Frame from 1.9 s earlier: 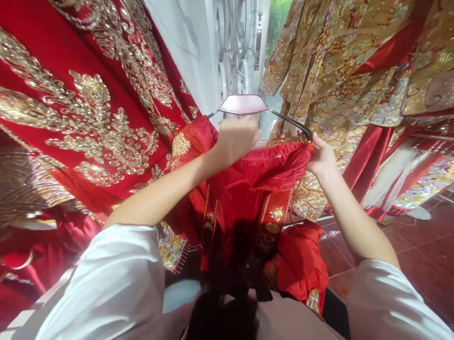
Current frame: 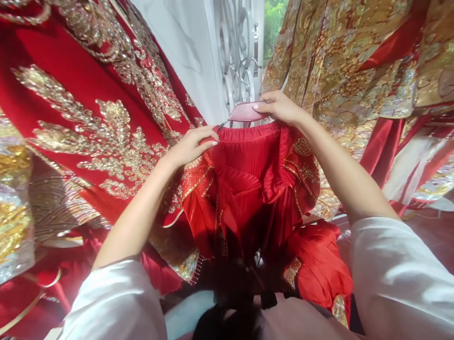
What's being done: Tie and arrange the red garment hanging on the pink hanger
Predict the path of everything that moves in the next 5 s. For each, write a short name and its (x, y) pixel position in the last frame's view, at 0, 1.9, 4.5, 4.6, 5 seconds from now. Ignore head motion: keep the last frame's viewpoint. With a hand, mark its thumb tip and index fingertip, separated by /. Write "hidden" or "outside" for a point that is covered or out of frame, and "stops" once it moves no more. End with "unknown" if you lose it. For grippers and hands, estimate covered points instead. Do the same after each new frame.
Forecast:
red skirt with gold embroidery: (247, 184) (253, 183) (254, 192) (246, 189) (250, 187)
left hand: (218, 141)/(220, 139) (221, 117)/(215, 133) (274, 106)/(275, 104) unknown
right hand: (250, 109)/(261, 111) (283, 121)/(282, 118) (272, 159)/(268, 152) (263, 171)/(262, 158) (289, 125)/(287, 113)

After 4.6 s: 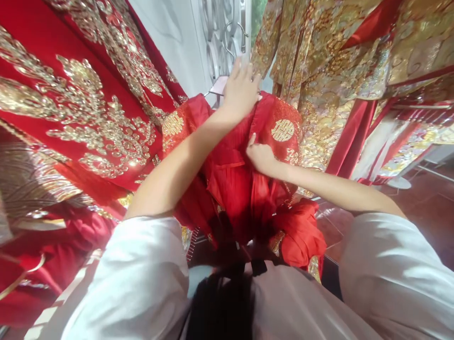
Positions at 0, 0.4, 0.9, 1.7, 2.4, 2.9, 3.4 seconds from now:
red skirt with gold embroidery: (236, 170) (239, 167) (241, 168) (232, 167) (242, 164) stops
right hand: (252, 152)/(251, 139) (277, 104)/(275, 92) unknown

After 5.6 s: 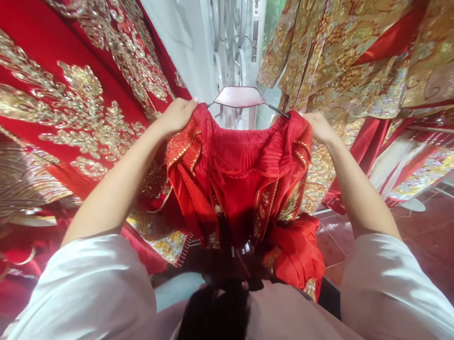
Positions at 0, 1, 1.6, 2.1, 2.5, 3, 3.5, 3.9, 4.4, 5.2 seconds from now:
red skirt with gold embroidery: (240, 179) (236, 180) (239, 183) (240, 173) (242, 179) (241, 176) (237, 174) (239, 172) (240, 170) (240, 174)
left hand: (202, 96)/(186, 116) (211, 119)/(210, 120) (247, 172)/(243, 166) (233, 215)/(233, 215) (231, 219)/(232, 217) (241, 210)/(243, 211) (239, 213)/(236, 209) (239, 181)/(239, 180) (238, 172)/(238, 177) (240, 181)/(240, 185)
right hand: (297, 112)/(290, 120) (265, 121)/(265, 125) (265, 161)/(258, 157) (263, 206)/(256, 205) (234, 217)/(235, 222) (237, 206)/(237, 211) (237, 173)/(234, 180) (239, 168)/(236, 175) (239, 170)/(238, 176) (237, 162)/(237, 165)

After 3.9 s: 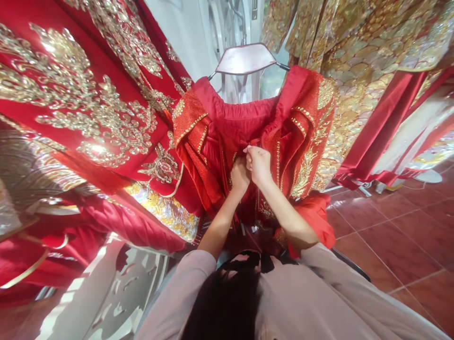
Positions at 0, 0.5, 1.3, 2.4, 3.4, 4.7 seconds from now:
left hand: (246, 162)/(247, 161) (245, 152)/(246, 157) (249, 161)/(249, 165) (239, 156)/(259, 152) (250, 156)/(252, 169) (213, 132)/(208, 137)
right hand: (247, 146)/(245, 154) (247, 148)/(247, 155) (245, 139)/(245, 142) (255, 177)/(255, 188) (254, 148)/(251, 142) (271, 100)/(269, 115)

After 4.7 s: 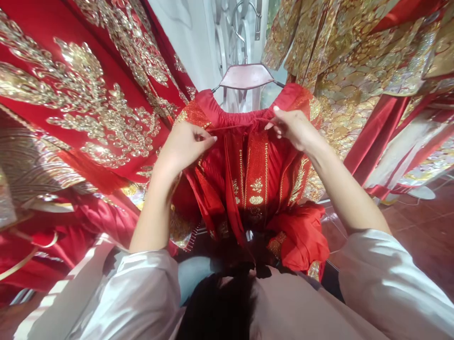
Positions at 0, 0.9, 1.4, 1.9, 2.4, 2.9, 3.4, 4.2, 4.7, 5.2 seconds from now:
left hand: (212, 140)/(207, 144) (234, 108)/(234, 123) (210, 95)/(220, 109) (211, 94)/(219, 94) (253, 122)/(244, 128) (240, 125)/(239, 132) (239, 104)/(239, 111) (214, 96)/(200, 107) (202, 90)/(195, 89) (200, 87)/(191, 102)
right hand: (268, 114)/(266, 127) (260, 127)/(257, 128) (254, 102)/(259, 114) (260, 122)/(264, 120) (244, 115)/(240, 121) (252, 122)/(248, 122) (258, 101)/(260, 107) (296, 134)/(313, 107) (266, 162)/(263, 154) (289, 89)/(290, 103)

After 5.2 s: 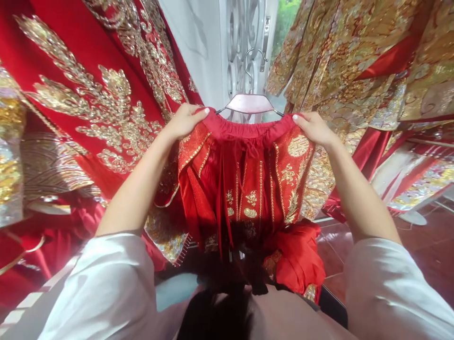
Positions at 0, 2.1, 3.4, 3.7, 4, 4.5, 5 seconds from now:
red skirt with gold embroidery: (245, 179) (247, 176) (249, 169) stops
red top with gold trim: (298, 257) (298, 257) (298, 257) (298, 257) (292, 255) (283, 250) (254, 247)
left hand: (211, 107)/(201, 119) (210, 127)/(202, 129) (233, 240)/(237, 233) (265, 253)/(267, 254) (279, 264)/(277, 266) (265, 244)/(262, 250) (216, 230)/(213, 233)
right hand: (288, 115)/(289, 127) (299, 111)/(298, 123) unknown

